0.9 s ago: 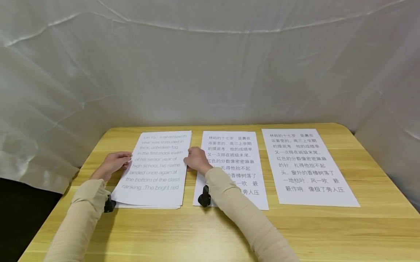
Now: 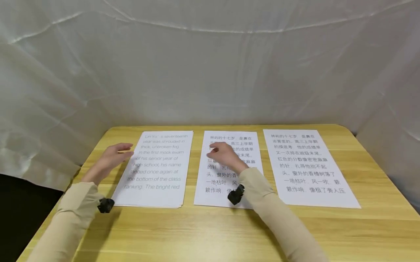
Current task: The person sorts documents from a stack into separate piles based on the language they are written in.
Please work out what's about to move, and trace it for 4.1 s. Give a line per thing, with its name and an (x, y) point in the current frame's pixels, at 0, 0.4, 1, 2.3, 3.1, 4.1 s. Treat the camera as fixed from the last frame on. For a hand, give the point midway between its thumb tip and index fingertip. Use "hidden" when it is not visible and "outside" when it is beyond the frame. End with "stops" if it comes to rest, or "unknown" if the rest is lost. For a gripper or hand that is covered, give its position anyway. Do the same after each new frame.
left hand: (134, 148) (169, 147) (207, 150) (204, 161) stops
right hand: (210, 151) (230, 147) (252, 149) (259, 159) stops

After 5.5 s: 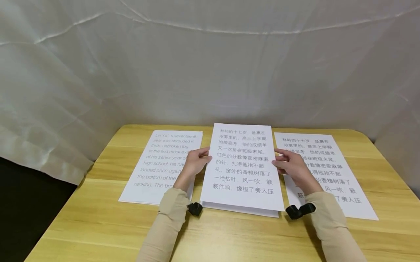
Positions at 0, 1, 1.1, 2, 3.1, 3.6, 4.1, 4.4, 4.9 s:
white sheet with Chinese text: (243, 164) (267, 164) (274, 165) (314, 170) stops
left hand: (212, 152) (234, 152) (241, 152) (280, 156) (282, 165) (286, 163) (270, 152) (247, 150) (229, 157)
right hand: (275, 155) (298, 152) (304, 152) (343, 159) (349, 161) unknown

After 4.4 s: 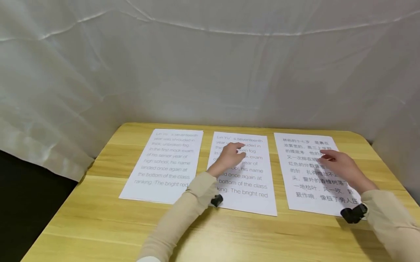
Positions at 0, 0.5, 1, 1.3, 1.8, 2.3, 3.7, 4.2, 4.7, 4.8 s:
white sheet with English text: (240, 170) (240, 170) (240, 170) (240, 170) (240, 169) (240, 170) (242, 166) (240, 164) (234, 166) (232, 166)
left hand: (247, 149) (229, 156) (214, 155) (210, 160) (211, 161) (212, 162) (210, 152) (208, 150) (202, 151) (200, 151)
right hand: (320, 155) (291, 159) (277, 159) (273, 165) (269, 166) (266, 164) (273, 156) (272, 153) (266, 154) (264, 153)

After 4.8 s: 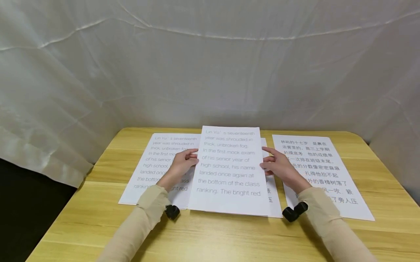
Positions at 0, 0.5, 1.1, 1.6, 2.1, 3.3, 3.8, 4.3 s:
white sheet with English text: (230, 168) (221, 169) (205, 166) (190, 166) (178, 163) (167, 167) stops
left hand: (200, 155) (191, 155) (176, 153) (163, 153) (152, 152) (144, 153) (142, 154) unknown
right hand: (263, 156) (252, 155) (236, 153) (220, 153) (208, 151) (199, 154) (199, 154) unknown

